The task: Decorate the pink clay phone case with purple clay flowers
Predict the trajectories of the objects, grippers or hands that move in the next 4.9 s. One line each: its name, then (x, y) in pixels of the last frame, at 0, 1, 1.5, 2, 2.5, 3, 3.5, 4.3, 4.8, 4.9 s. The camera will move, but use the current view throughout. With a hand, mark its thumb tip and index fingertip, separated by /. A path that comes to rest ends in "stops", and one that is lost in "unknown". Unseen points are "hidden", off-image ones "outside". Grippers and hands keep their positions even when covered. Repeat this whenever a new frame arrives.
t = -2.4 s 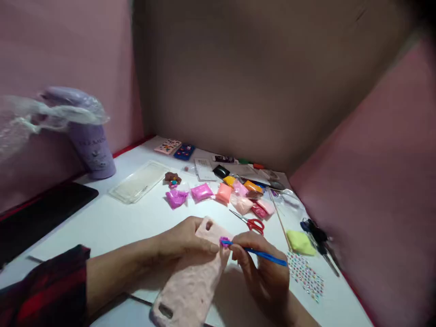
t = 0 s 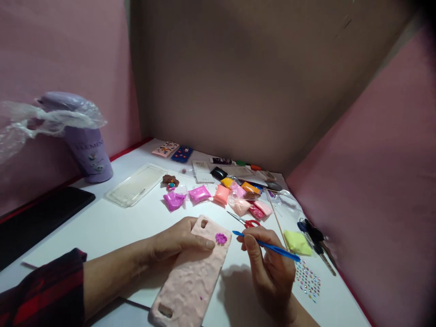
pink clay phone case: (191, 275) (190, 268) (189, 272) (172, 297) (165, 306) stops
blue sculpting tool: (266, 245) (223, 240) stops
red-handled scissors: (245, 223) (246, 224) (257, 227) (260, 279) (256, 303) (254, 301) (250, 305) (246, 308) (254, 309) (253, 310)
left hand: (218, 248)/(231, 236) (215, 244)/(221, 237) (213, 244)/(220, 238) (202, 281)/(214, 267) (198, 301)/(213, 288) (198, 301)/(212, 287) (198, 307)/(210, 289) (194, 308)/(208, 290) (196, 306)/(209, 288) (197, 305)/(209, 288)
right hand: (248, 238)/(243, 237) (259, 221)/(250, 219) (267, 235)/(259, 230) (278, 294)/(259, 286) (281, 322)/(255, 310) (281, 319)/(252, 307) (277, 322)/(259, 313) (270, 318)/(263, 318) outside/(273, 321) outside/(269, 321)

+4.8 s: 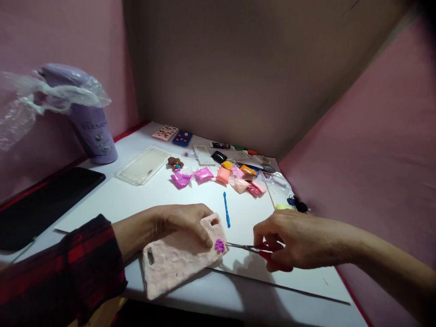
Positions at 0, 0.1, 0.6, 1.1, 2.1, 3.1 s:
pink clay phone case: (183, 256) (183, 256) (184, 256) (184, 256) (187, 252) (203, 232)
red-handled scissors: (257, 250) (256, 251) (256, 252) (256, 252) (264, 231) (257, 213)
left hand: (212, 251)/(220, 242) (213, 251)/(220, 241) (213, 250)/(220, 241) (213, 250)/(219, 240) (213, 242)/(218, 233) (220, 215)/(217, 196)
right hand: (276, 262)/(269, 259) (275, 264)/(266, 259) (273, 266)/(264, 260) (273, 263)/(263, 262) (279, 239)/(277, 243) (263, 253)/(255, 240)

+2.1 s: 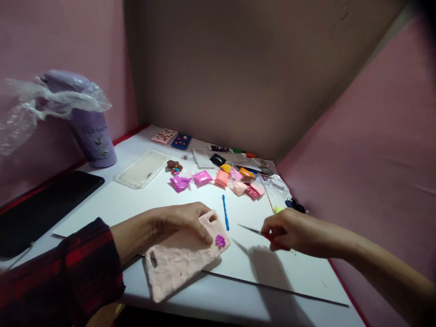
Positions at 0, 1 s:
pink clay phone case: (186, 255) (202, 235)
red-handled scissors: (262, 233) (255, 216)
left hand: (212, 245)/(217, 236) (218, 218)/(215, 199)
right hand: (277, 242)/(275, 245) (261, 255)/(253, 242)

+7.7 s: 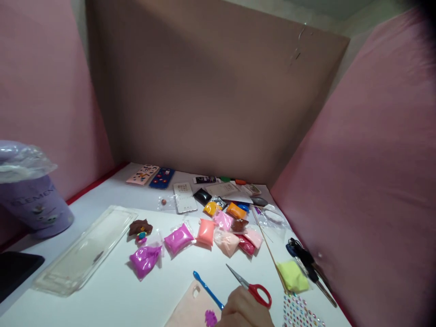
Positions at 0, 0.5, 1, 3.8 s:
pink clay phone case: (192, 313) (192, 313) (192, 313) outside
blue sculpting tool: (211, 292) (211, 292) (211, 292) (218, 270)

